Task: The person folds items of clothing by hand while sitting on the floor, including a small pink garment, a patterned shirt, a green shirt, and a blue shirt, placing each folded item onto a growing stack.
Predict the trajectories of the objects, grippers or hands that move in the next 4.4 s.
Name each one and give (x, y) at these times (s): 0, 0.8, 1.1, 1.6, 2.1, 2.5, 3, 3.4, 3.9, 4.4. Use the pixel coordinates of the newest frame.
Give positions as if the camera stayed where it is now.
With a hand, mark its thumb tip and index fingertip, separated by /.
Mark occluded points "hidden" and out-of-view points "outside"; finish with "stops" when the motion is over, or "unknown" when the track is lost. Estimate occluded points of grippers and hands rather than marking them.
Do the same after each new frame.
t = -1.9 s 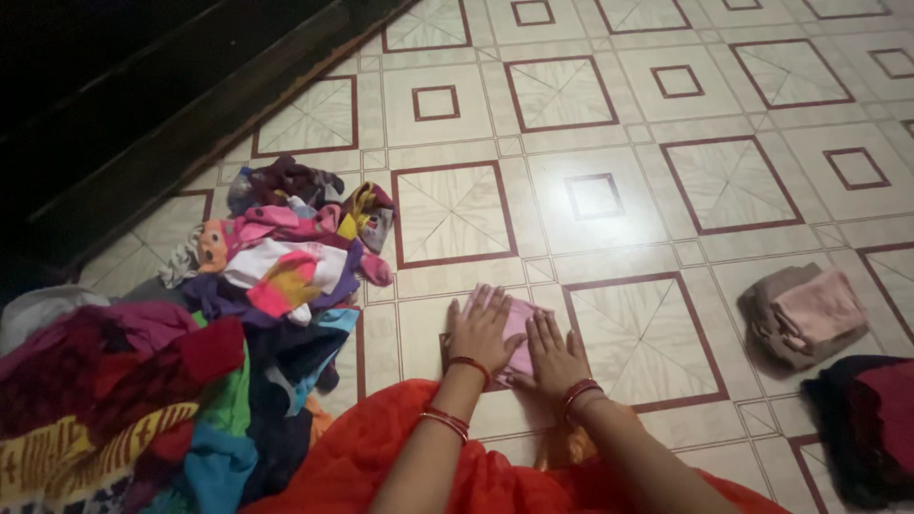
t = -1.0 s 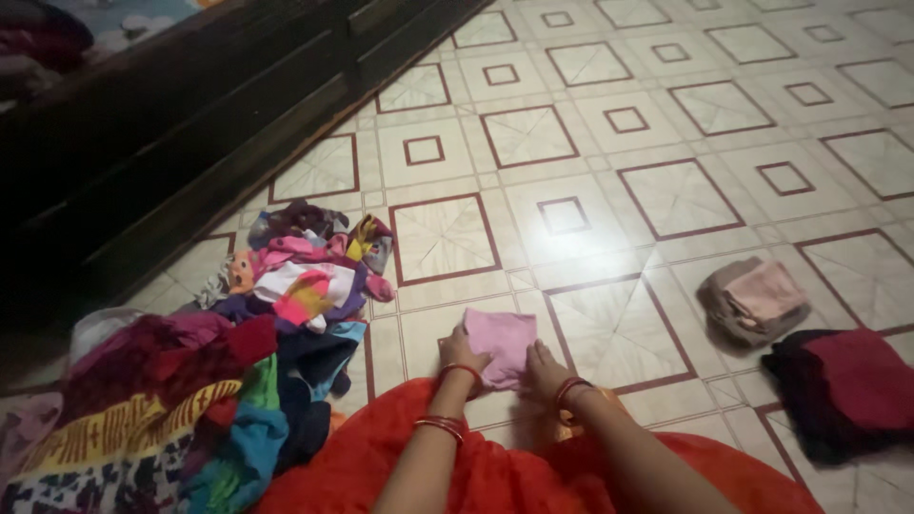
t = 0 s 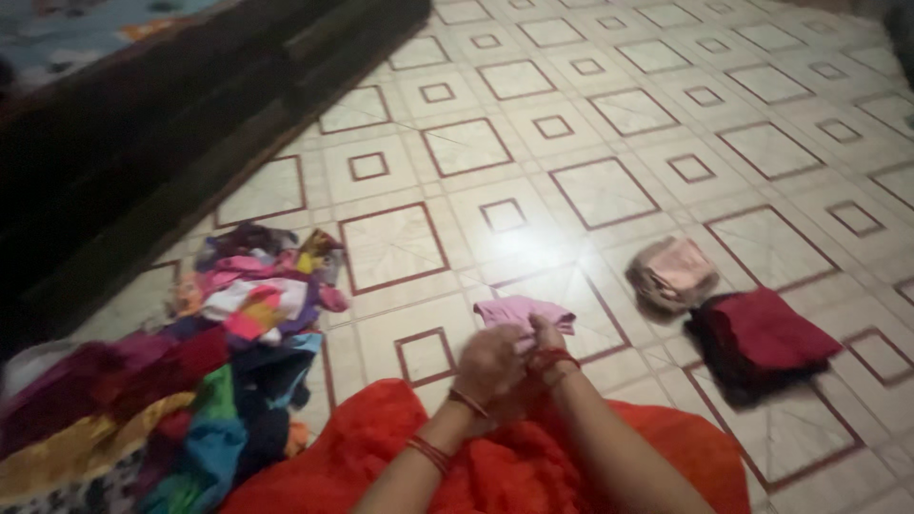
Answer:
light pink garment: (524, 317) (691, 256) (734, 284) (736, 293) (729, 239) (690, 250) (626, 226) (619, 220) stops
left hand: (522, 353)/(525, 329) (488, 365)/(483, 332) (486, 365)/(481, 333) (487, 366)/(481, 337) (479, 379)/(476, 345) (480, 371)/(477, 335) (477, 382)/(473, 347) (478, 373)/(474, 338) stops
right hand: (532, 310)/(518, 311) (697, 256)/(682, 259) (746, 286)/(726, 287) (747, 293)/(728, 292) (727, 246)/(713, 250) (684, 249)/(674, 252) (606, 239)/(601, 247) (619, 247)/(639, 216) (611, 246)/(621, 253) (611, 240)/(611, 240)

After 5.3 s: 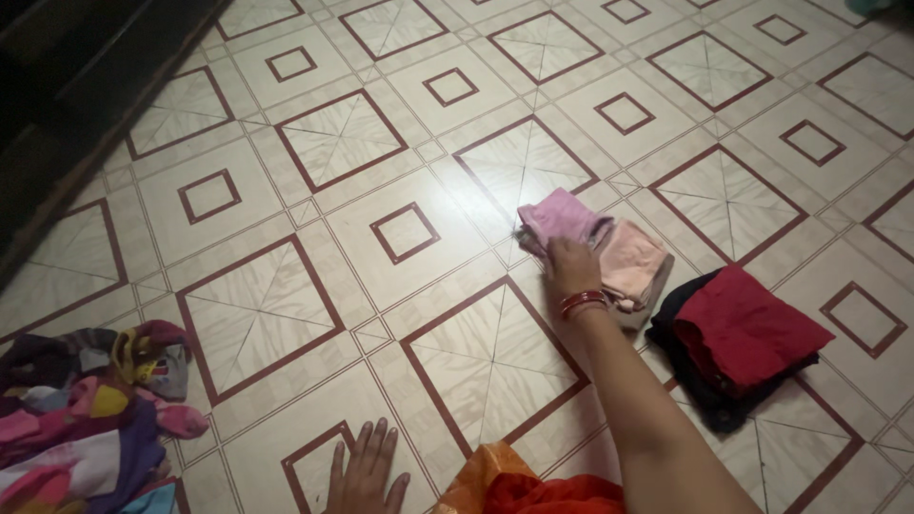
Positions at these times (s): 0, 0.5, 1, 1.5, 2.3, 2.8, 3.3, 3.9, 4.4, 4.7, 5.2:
light pink garment: (561, 221) (565, 226) (565, 226) (565, 221) (566, 223) (571, 219) (580, 241) stops
left hand: (404, 477)/(392, 427) (402, 473)/(388, 428) (396, 473)/(382, 427) (399, 476)/(385, 430) (398, 477)/(388, 428) (399, 477)/(386, 432) (408, 484)/(394, 436) (413, 507)/(396, 455) outside/(393, 498) outside outside
right hand: (546, 257)/(550, 255) (578, 264)/(617, 233) (586, 254)/(635, 221) (558, 262)/(562, 232) (566, 254)/(569, 234) (536, 265)/(535, 241) (498, 283)/(498, 239) outside/(390, 506) (434, 482)/(421, 437) (436, 492)/(419, 449) (434, 507)/(409, 474)

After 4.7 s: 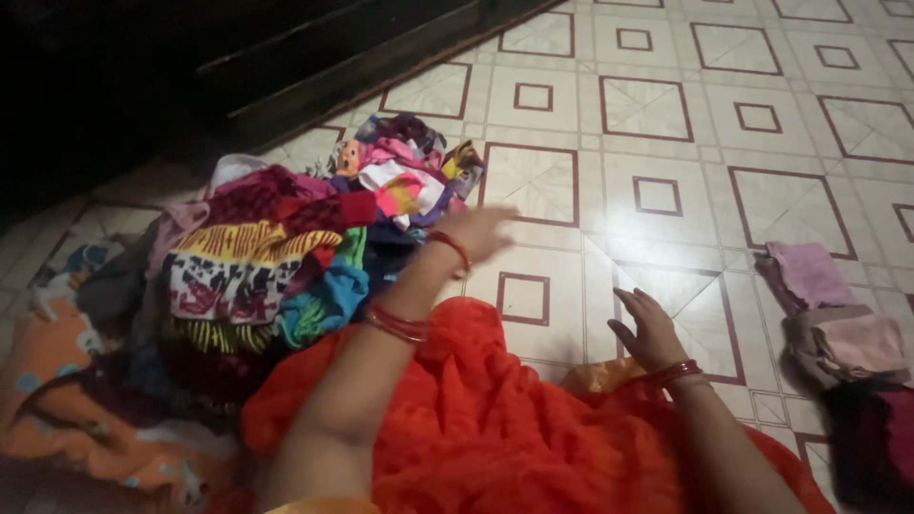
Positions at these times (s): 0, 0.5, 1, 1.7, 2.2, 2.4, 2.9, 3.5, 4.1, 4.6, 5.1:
magenta leggings: (296, 187) (276, 189) (339, 160) (657, 314) (614, 308) (608, 328) (580, 330) (554, 305) (568, 315) (536, 294) (527, 301)
left hand: (510, 243)/(512, 213) (309, 206)/(298, 173) (353, 173)/(343, 159) (625, 339)/(664, 288) (576, 281)/(589, 278) (584, 300)/(587, 293) (604, 324)/(621, 274) (552, 286)/(571, 259) (566, 266)/(566, 254) (542, 257)/(553, 222) (533, 251)/(549, 232)
right hand: (611, 323)/(618, 292) (603, 332)/(603, 300) (597, 333)/(596, 300) (577, 331)/(579, 301) (693, 290)/(671, 265) (636, 317)/(641, 273) (606, 329)/(614, 292) (598, 290)/(608, 264) (583, 234)/(613, 228) (565, 253)/(553, 200) (570, 261)/(574, 235)

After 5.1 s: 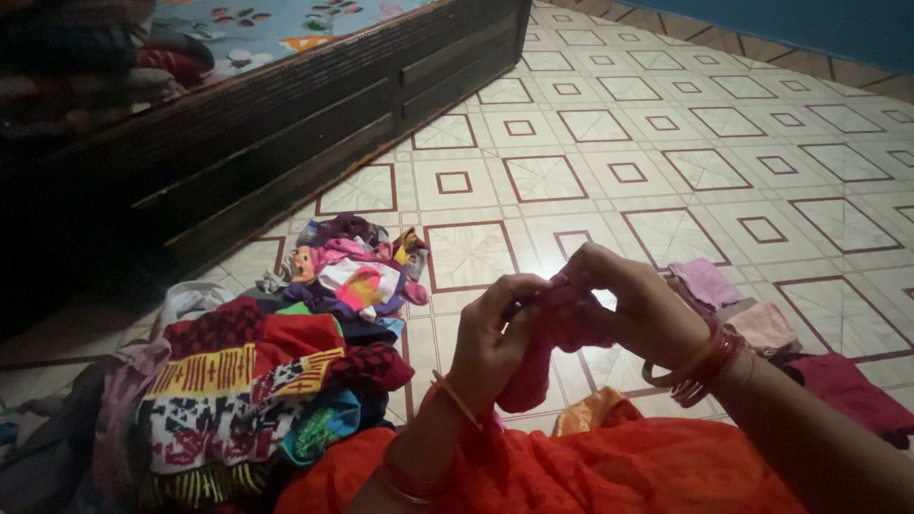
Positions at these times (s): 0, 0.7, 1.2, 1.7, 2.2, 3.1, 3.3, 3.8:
magenta leggings: (536, 353) (579, 323) (637, 271) (593, 274) (548, 358) (558, 349) (559, 350) (546, 347)
left hand: (529, 309)/(541, 291) (553, 339)/(554, 327) (520, 357)/(527, 358) (438, 298)/(440, 289) (444, 335)/(446, 331) (571, 355)/(551, 322) (527, 335)/(503, 306) (543, 331)/(539, 331)
right hand: (564, 310)/(561, 289) (621, 266)/(606, 244) (737, 172)/(725, 161) (738, 251)/(730, 233) (642, 343)/(642, 339) (586, 377)/(600, 340) (588, 377)/(610, 341) (572, 368)/(585, 331)

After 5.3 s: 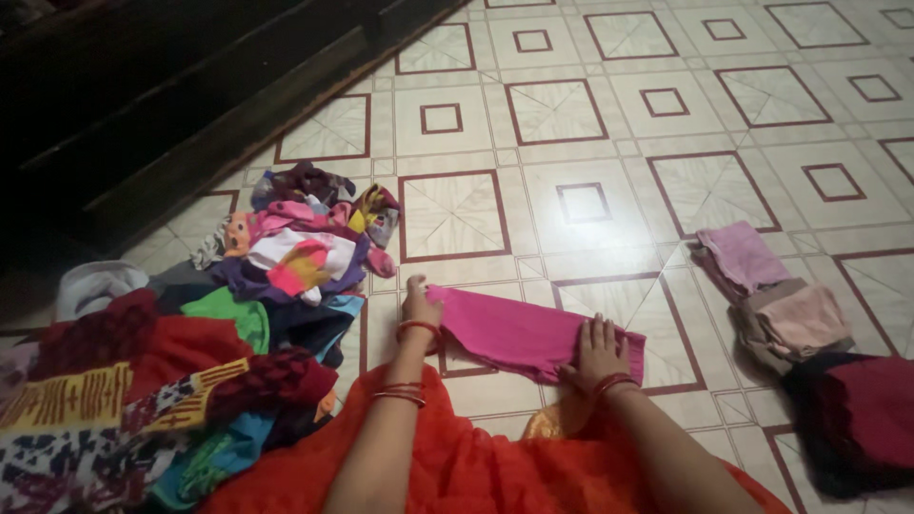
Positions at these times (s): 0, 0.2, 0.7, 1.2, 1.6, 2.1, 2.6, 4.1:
magenta leggings: (531, 337) (541, 340) (560, 342) (557, 342) (540, 337) (519, 339) (515, 335) (546, 345)
left hand: (437, 301)/(423, 278) (467, 300)/(471, 279) (520, 340)/(539, 302) (530, 337)/(520, 299) (506, 335)/(504, 296) (515, 345)/(512, 303) (449, 299)/(442, 289) (530, 332)/(545, 278)
right hand: (559, 368)/(588, 319) (558, 367)/(588, 319) (558, 366)/(588, 317) (557, 365)/(586, 317) (558, 365)/(583, 317) (555, 365)/(580, 315) (572, 357)/(575, 327) (587, 336)/(588, 336)

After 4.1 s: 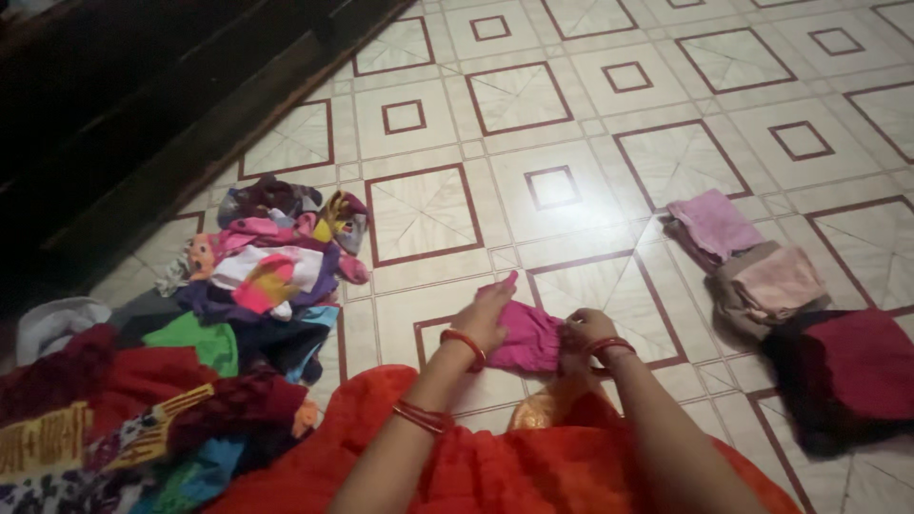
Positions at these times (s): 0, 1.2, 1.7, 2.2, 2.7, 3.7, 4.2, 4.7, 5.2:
magenta leggings: (526, 337) (523, 336) (509, 335) (511, 335) (516, 341) (694, 248) (759, 268) (757, 252) (767, 255)
left hand: (505, 327)/(514, 271) (537, 346)/(528, 307) (464, 318)/(447, 286) (463, 316)/(443, 289) (465, 313)/(445, 287) (466, 306)/(447, 283) (461, 309)/(441, 284) (462, 310)/(442, 287) (466, 304)/(448, 278)
right hand: (567, 323)/(568, 323) (534, 365)/(544, 307) (525, 366)/(543, 306) (537, 341)/(547, 317) (526, 335)/(531, 323) (717, 246)/(706, 246) (769, 282)/(779, 282) (751, 268)/(784, 259) (712, 268)/(730, 244)

